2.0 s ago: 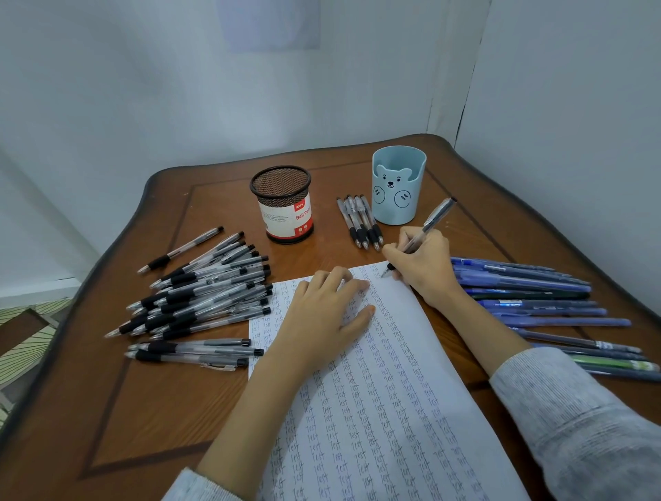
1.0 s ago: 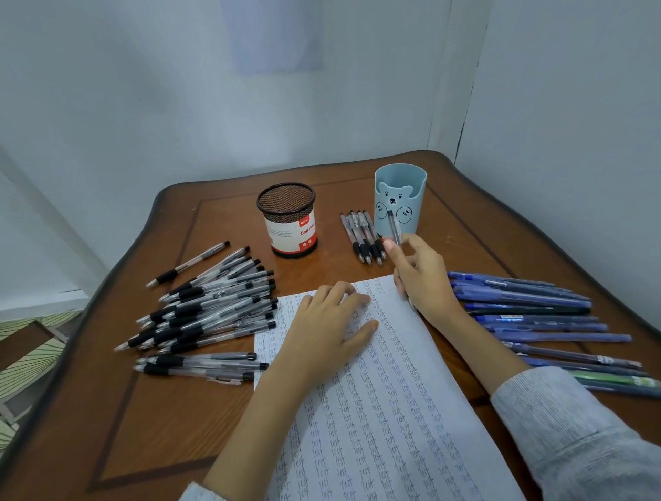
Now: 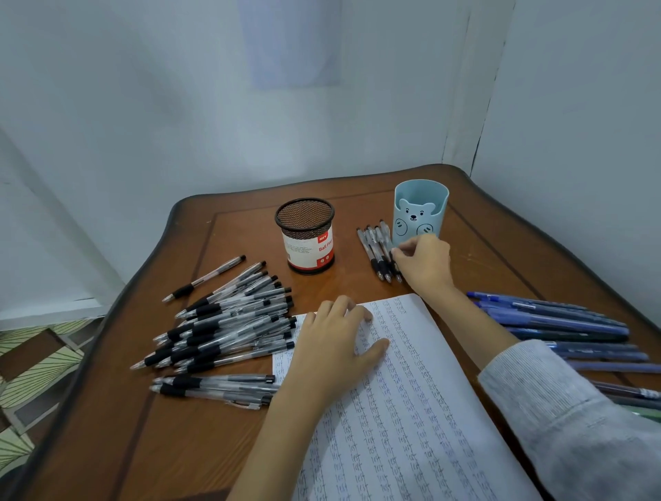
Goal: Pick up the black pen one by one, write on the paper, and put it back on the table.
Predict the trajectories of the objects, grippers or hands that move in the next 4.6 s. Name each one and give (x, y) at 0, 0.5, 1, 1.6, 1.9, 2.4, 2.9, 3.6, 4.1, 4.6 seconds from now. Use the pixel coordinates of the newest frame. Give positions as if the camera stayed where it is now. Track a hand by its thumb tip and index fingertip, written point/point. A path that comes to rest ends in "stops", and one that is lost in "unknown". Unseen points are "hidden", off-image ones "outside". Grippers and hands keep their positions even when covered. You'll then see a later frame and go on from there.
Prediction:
clear pen with black grip: (219, 385) (219, 385) (237, 381) (402, 326) (473, 355) (471, 303) (455, 270) (439, 274) stops
left hand: (391, 331)/(377, 307) (368, 342)/(368, 326) (229, 396)/(234, 378) (264, 386)/(269, 358) (355, 380)/(355, 349) (394, 348)/(392, 324) (398, 340)/(395, 315) (403, 343)/(400, 318) stops
right hand: (397, 247)/(402, 245) (408, 301)/(393, 300) (272, 395)/(277, 378) (414, 263)/(397, 264) (483, 288)/(454, 285) (487, 284)/(432, 299) (405, 268)/(426, 286) (408, 283)/(422, 296) (410, 286)/(425, 296) (411, 287)/(428, 297)

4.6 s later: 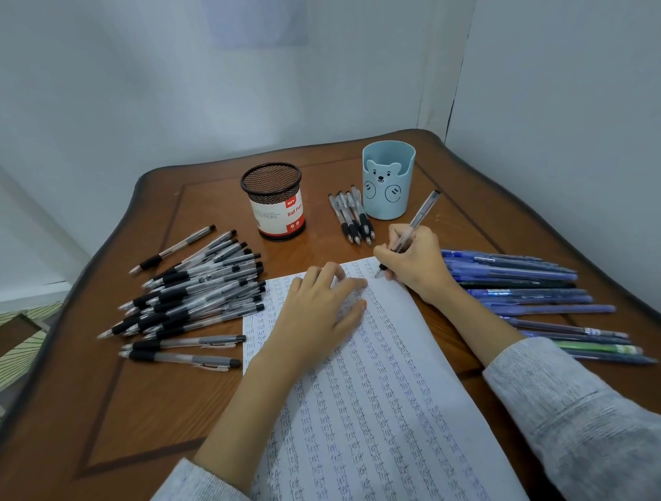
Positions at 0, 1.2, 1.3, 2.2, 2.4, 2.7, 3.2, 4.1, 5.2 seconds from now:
clear pen with black grip: (409, 232) (399, 239) (395, 242) (357, 208) (354, 211) (352, 213) (352, 213) (352, 213) hidden
clear pen with black grip: (185, 342) (185, 342) (185, 342) (185, 342) (185, 342) (185, 342) (185, 342) (389, 274) (433, 236)
left hand: (368, 300)/(369, 279) (351, 286)/(348, 265) (351, 286)/(348, 264) (343, 282)/(339, 262) (343, 282)/(339, 262) (338, 283)/(334, 268) (202, 353)/(205, 334) (252, 348)/(256, 333) (371, 296)/(365, 278)
right hand: (379, 247)/(394, 255) (392, 212)/(375, 222) (387, 217)/(375, 226) (348, 202)/(357, 206) (349, 209)/(357, 201) (364, 239)/(356, 232) (264, 317)/(259, 310) (395, 208)/(372, 220) (392, 220)/(397, 246)

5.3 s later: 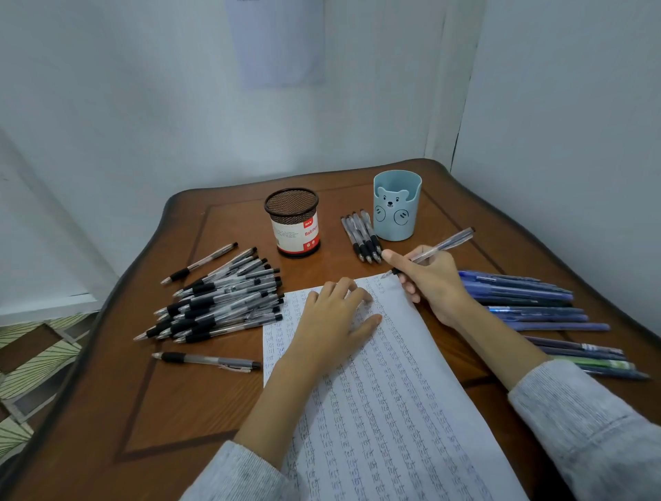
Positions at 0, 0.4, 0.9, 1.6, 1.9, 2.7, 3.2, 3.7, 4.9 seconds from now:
clear pen with black grip: (431, 252) (420, 248) (415, 253) (416, 254) (418, 254) (420, 252) (419, 258) (399, 260) (367, 227)
left hand: (382, 310)/(374, 293) (383, 311)/(378, 289) (382, 312)/(382, 292) (382, 312)/(381, 293) (382, 313)/(381, 293) (382, 312)/(382, 293) (376, 308)/(373, 290) (367, 300)/(362, 283) (364, 298)/(357, 282)
right hand: (385, 248)/(397, 263) (385, 247)/(399, 269) (387, 263)/(398, 274) (388, 267)/(399, 275) (391, 267)/(401, 274) (394, 262)/(402, 271) (408, 231)/(398, 235) (388, 243)/(384, 242) (369, 229)/(377, 222)

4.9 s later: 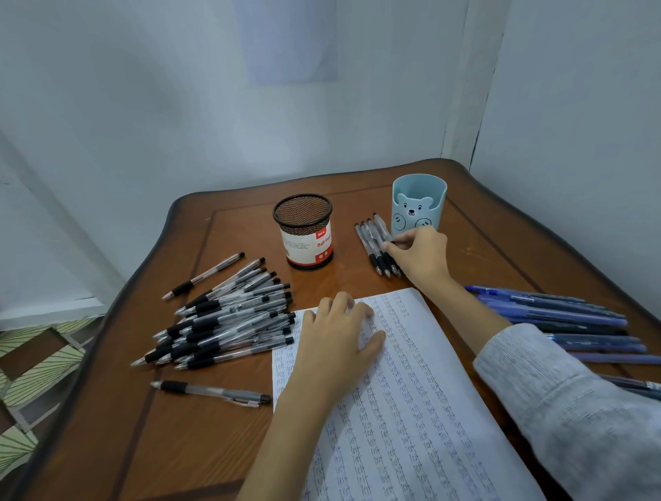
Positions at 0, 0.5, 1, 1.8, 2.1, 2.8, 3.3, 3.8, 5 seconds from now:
clear pen with dark grey grip: (212, 391) (212, 391) (212, 391) (299, 342) (453, 329) (470, 301) (453, 271) (447, 275) (450, 276)
left hand: (384, 321)/(375, 300) (379, 326)/(368, 304) (289, 370)/(291, 350) (224, 413)/(228, 405) (303, 377)/(301, 357) (385, 341)/(386, 323) (408, 345)/(399, 317) (409, 347)/(406, 319) (408, 348)/(406, 321)
right hand: (387, 239)/(395, 231) (407, 301)/(397, 298) (353, 339)/(347, 330) (324, 304)/(317, 309) (456, 252)/(436, 284) (453, 273)/(422, 294) (403, 271)/(426, 293) (411, 283)/(425, 298) (412, 288)/(427, 300)

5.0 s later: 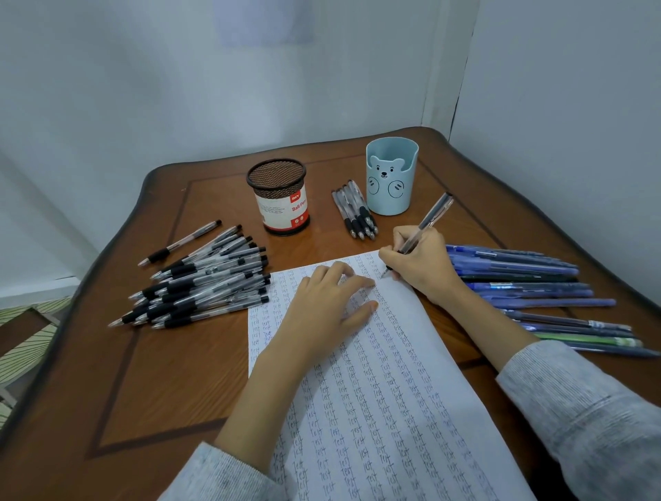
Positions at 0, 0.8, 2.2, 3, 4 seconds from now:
clear pen with dark grey grip: (418, 233) (425, 221) (353, 204) (321, 224) (321, 224)
left hand: (377, 301)/(377, 277) (373, 293)/(369, 268) (358, 284)/(345, 264) (338, 285)/(335, 275) (246, 356)/(239, 332)
right hand: (384, 248)/(396, 257) (395, 212)/(397, 223) (358, 202)/(363, 199) (365, 253)/(353, 252) (264, 269)/(263, 269)

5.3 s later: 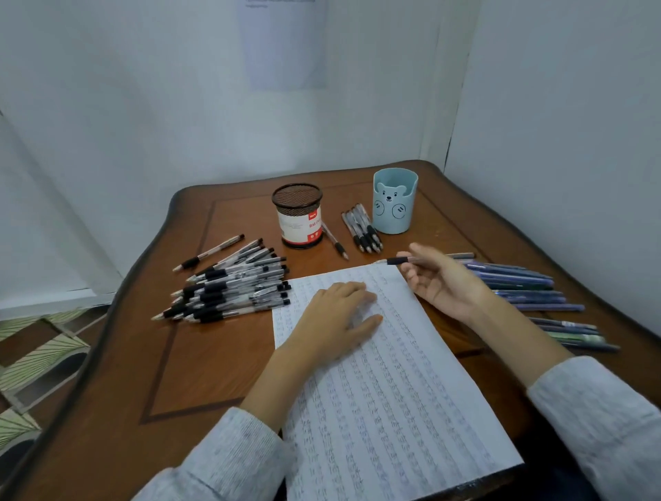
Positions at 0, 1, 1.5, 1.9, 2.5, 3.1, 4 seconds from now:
clear pen with black grip: (426, 258) (418, 246) (418, 246) (420, 247) (419, 247) (405, 245) (362, 217)
left hand: (381, 314)/(380, 292) (383, 308)/(386, 288) (383, 308)/(386, 288) (383, 307)/(387, 289) (383, 308)/(387, 289) (368, 296)/(365, 277) (360, 289)/(351, 273)
right hand: (410, 245)/(398, 259) (392, 261)/(403, 269) (391, 264)/(402, 269) (393, 263)/(404, 269) (392, 262)/(404, 269) (389, 240)/(390, 229) (367, 228)/(368, 221)

